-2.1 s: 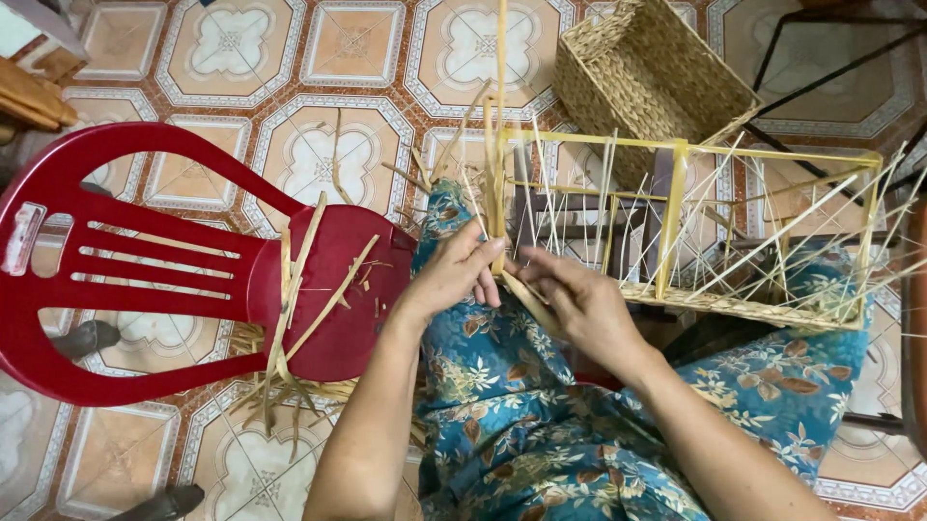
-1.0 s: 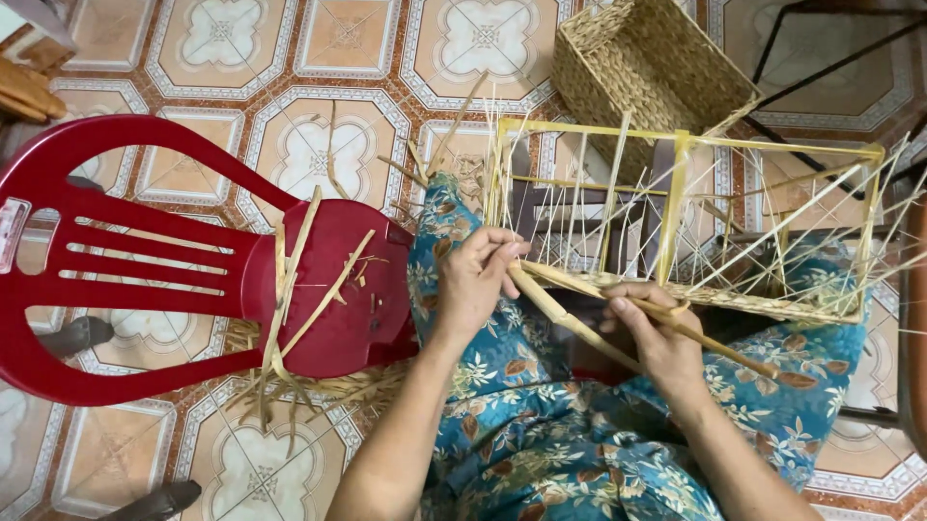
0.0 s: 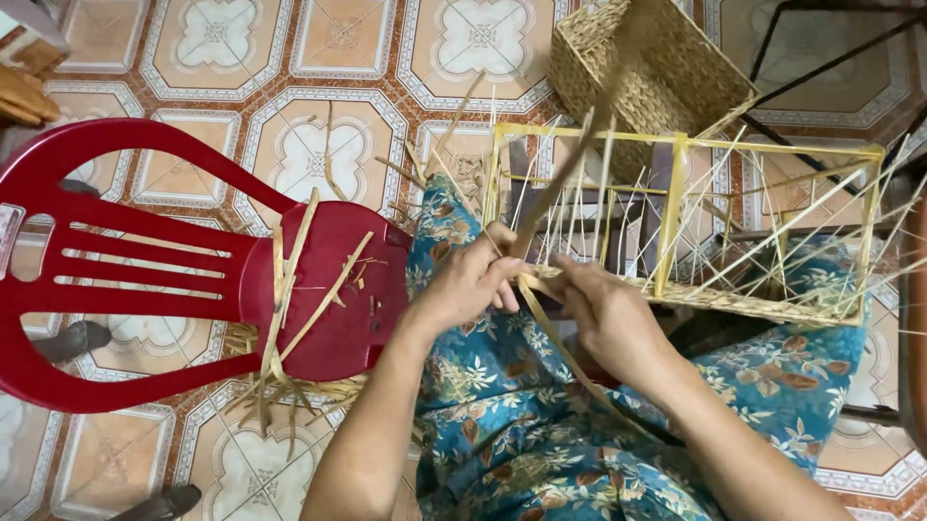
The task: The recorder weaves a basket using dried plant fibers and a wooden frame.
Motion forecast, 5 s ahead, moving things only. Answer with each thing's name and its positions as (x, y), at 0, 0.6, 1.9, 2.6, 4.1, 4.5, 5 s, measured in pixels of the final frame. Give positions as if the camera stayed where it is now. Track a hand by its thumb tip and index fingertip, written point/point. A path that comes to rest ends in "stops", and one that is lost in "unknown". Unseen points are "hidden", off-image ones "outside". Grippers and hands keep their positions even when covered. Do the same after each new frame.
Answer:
short dried fiber strand: (579, 369) (564, 358) hidden hidden hidden hidden hidden
pale dried fiber strand: (582, 145) (724, 238) (690, 344) (608, 353) (601, 347) stops
long dried fiber strand: (293, 263) (293, 263) (293, 263) (293, 263) (293, 276) (432, 269) (635, 366)
left hand: (515, 257)/(513, 251) (541, 266)/(541, 264) (546, 267)/(540, 265) (562, 273)/(556, 270) (294, 301)/(285, 299) (396, 335)/(405, 324) (542, 404)/(541, 386)
right hand: (566, 293)/(555, 262) (571, 268)/(570, 263) (657, 263)/(602, 261) (576, 271)/(583, 265) (803, 349)/(797, 333) (681, 362)/(670, 328) (715, 335)/(693, 319)

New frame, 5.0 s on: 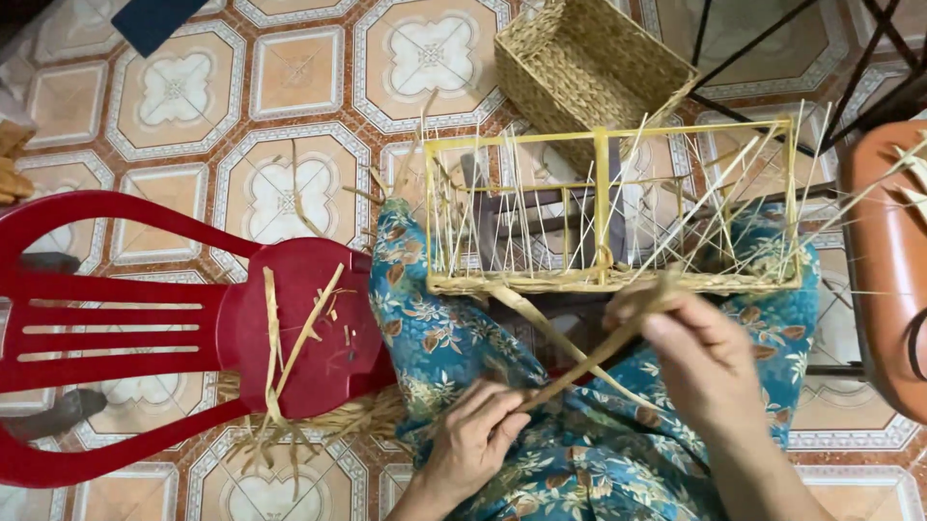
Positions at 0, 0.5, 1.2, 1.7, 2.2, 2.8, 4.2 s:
pale dried fiber strand: (572, 347) (572, 347) (574, 346) (590, 360) (550, 313) (683, 368) (602, 372)
long dried fiber strand: (591, 362) (634, 341) (699, 310) (694, 312) (681, 327) (643, 210) (689, 308)
left hand: (521, 410)/(517, 392) (504, 288)/(497, 269) (505, 300)/(497, 292) (511, 283)/(502, 277) (512, 274)/(516, 266) (517, 277)/(517, 273) (538, 290)/(532, 269)

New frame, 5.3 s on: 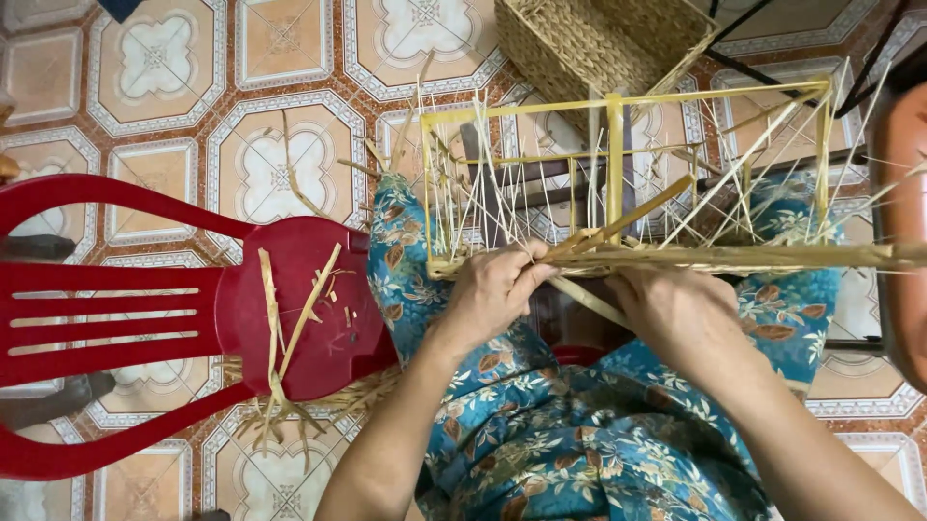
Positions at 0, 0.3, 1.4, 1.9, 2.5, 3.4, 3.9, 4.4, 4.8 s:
pale dried fiber strand: (630, 220) (639, 223) (636, 257) (590, 298) hidden hidden hidden hidden hidden
long dried fiber strand: (739, 258) (741, 266) (737, 372) (753, 213) (771, 228) (786, 333) (748, 307) (782, 376) (615, 298)
left hand: (552, 265)/(548, 262) (553, 269)/(550, 261) (553, 268)/(560, 260) (547, 260)/(542, 245) (568, 258)/(566, 245) (556, 266)/(555, 243) (566, 243)/(567, 229) (580, 258)/(572, 252) (566, 241)/(565, 241)
right hand: (614, 280)/(623, 271) (600, 275)/(609, 261) (622, 287)/(618, 267) (602, 251)/(593, 247) (583, 266)/(588, 225) (649, 297)/(606, 266) (612, 344)/(618, 322) (618, 312)/(608, 281) (619, 273)/(605, 265)

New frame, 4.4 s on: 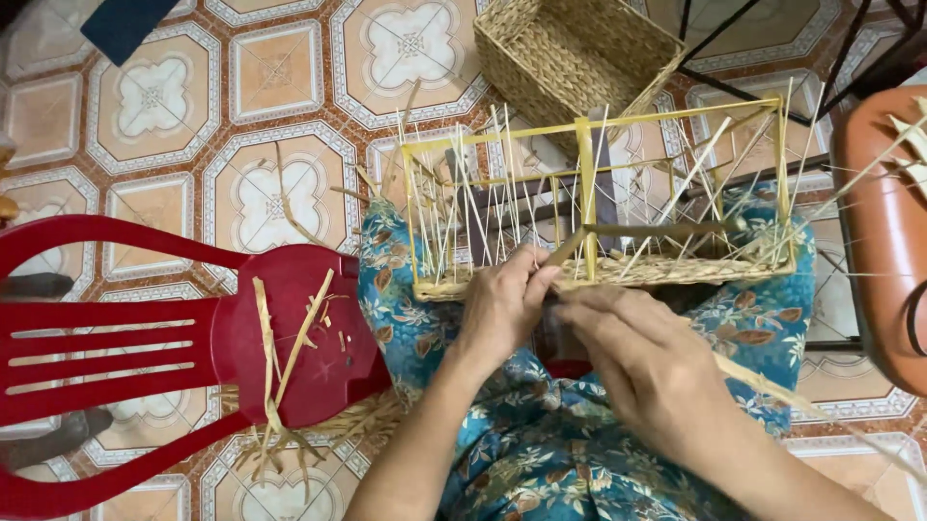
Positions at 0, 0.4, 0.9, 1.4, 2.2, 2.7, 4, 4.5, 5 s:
long dried fiber strand: (746, 376) (595, 306) (595, 307) (725, 388) (754, 225) (766, 213) (572, 158) (590, 185) (616, 300)
left hand: (557, 268)/(550, 263) (543, 252)/(543, 252) (569, 268)/(567, 259) (578, 271)/(578, 260) (589, 271)/(580, 260) (585, 274)/(574, 268) (584, 289)/(573, 258) (577, 285)/(573, 264) (553, 257)/(545, 237)
right hand: (589, 321)/(576, 292) (597, 281)/(583, 274) (600, 273)/(617, 260) (608, 311)/(626, 293) (623, 317)/(630, 286) (624, 274)/(615, 265) (617, 265)/(628, 260) (624, 275)/(616, 259) (682, 330)/(674, 337)

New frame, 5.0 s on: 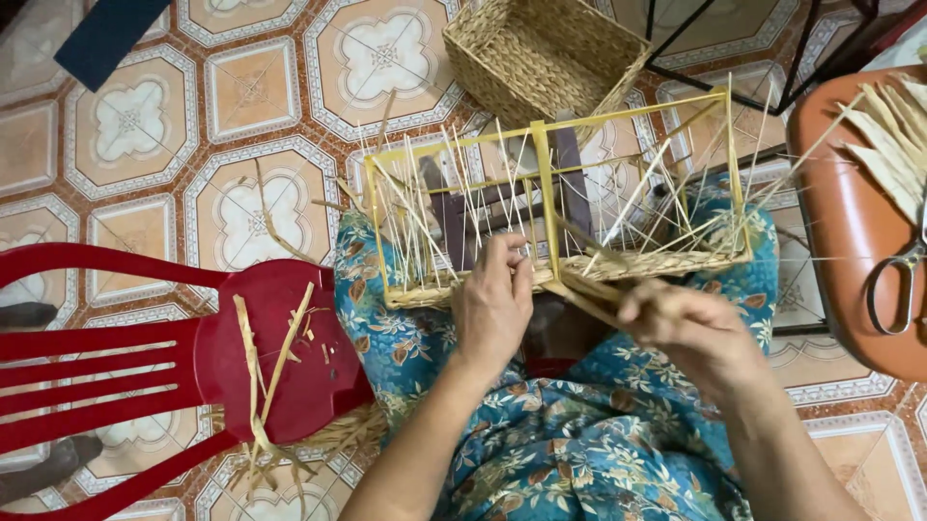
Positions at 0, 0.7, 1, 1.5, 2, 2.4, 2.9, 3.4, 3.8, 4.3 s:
long dried fiber strand: (594, 297) (812, 328) (645, 372) (640, 364) (636, 345) (642, 339) stops
broad dried fiber strand: (249, 355) (249, 355) (249, 355) (249, 355) (249, 355) (249, 355) (255, 367) (249, 307) (535, 359) (588, 334)
left hand: (525, 259)/(516, 241) (578, 286)/(574, 270) (570, 277)/(566, 270) (581, 258)/(577, 257) (584, 257)/(591, 254) (441, 291)/(445, 271) (264, 372)/(239, 378) (252, 346)/(262, 341) (486, 380)/(495, 388) (568, 288)/(564, 263)
right hand: (653, 322)/(646, 330) (679, 331)/(632, 304) (613, 299)/(599, 269) (613, 281)/(612, 239) (635, 281)/(642, 274) (678, 293)/(669, 288) (712, 323)/(705, 329) (606, 334)/(589, 316) (568, 351)/(546, 314) unknown

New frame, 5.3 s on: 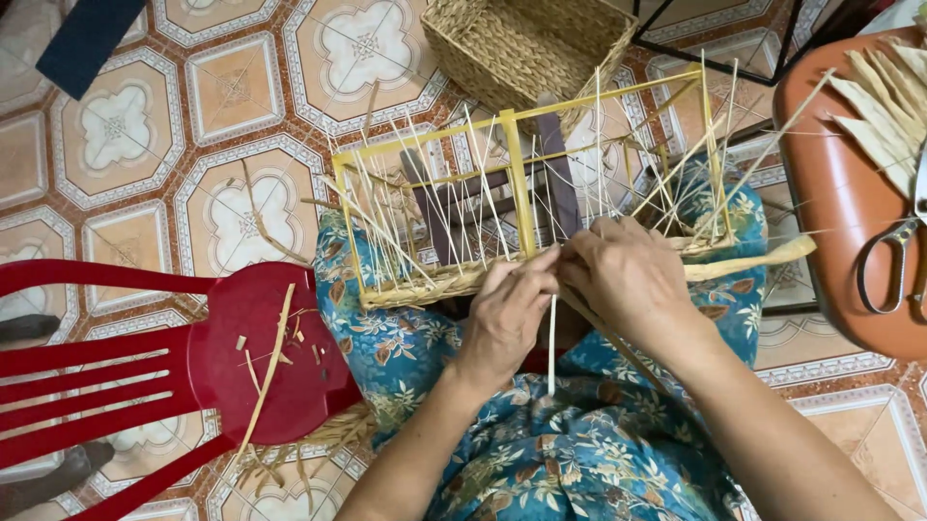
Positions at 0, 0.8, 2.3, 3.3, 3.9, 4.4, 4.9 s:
long dried fiber strand: (630, 355) hidden (627, 320) (623, 301) (602, 236) (586, 217) (591, 205)
broad dried fiber strand: (695, 272) (705, 261) (773, 238) (813, 333) (766, 222) (740, 253) (669, 280)
left hand: (555, 291)/(552, 280) (577, 280)/(577, 255) (590, 261)/(594, 253) (594, 274)/(600, 255) (587, 268)/(584, 263) (588, 252)/(586, 249) (588, 243)/(585, 243)
right hand: (562, 274)/(574, 260) (601, 284)/(605, 268) (606, 271)/(610, 253) (633, 323)/(639, 294) (629, 283)/(628, 267) (649, 281)/(622, 276) (651, 257)/(635, 226)

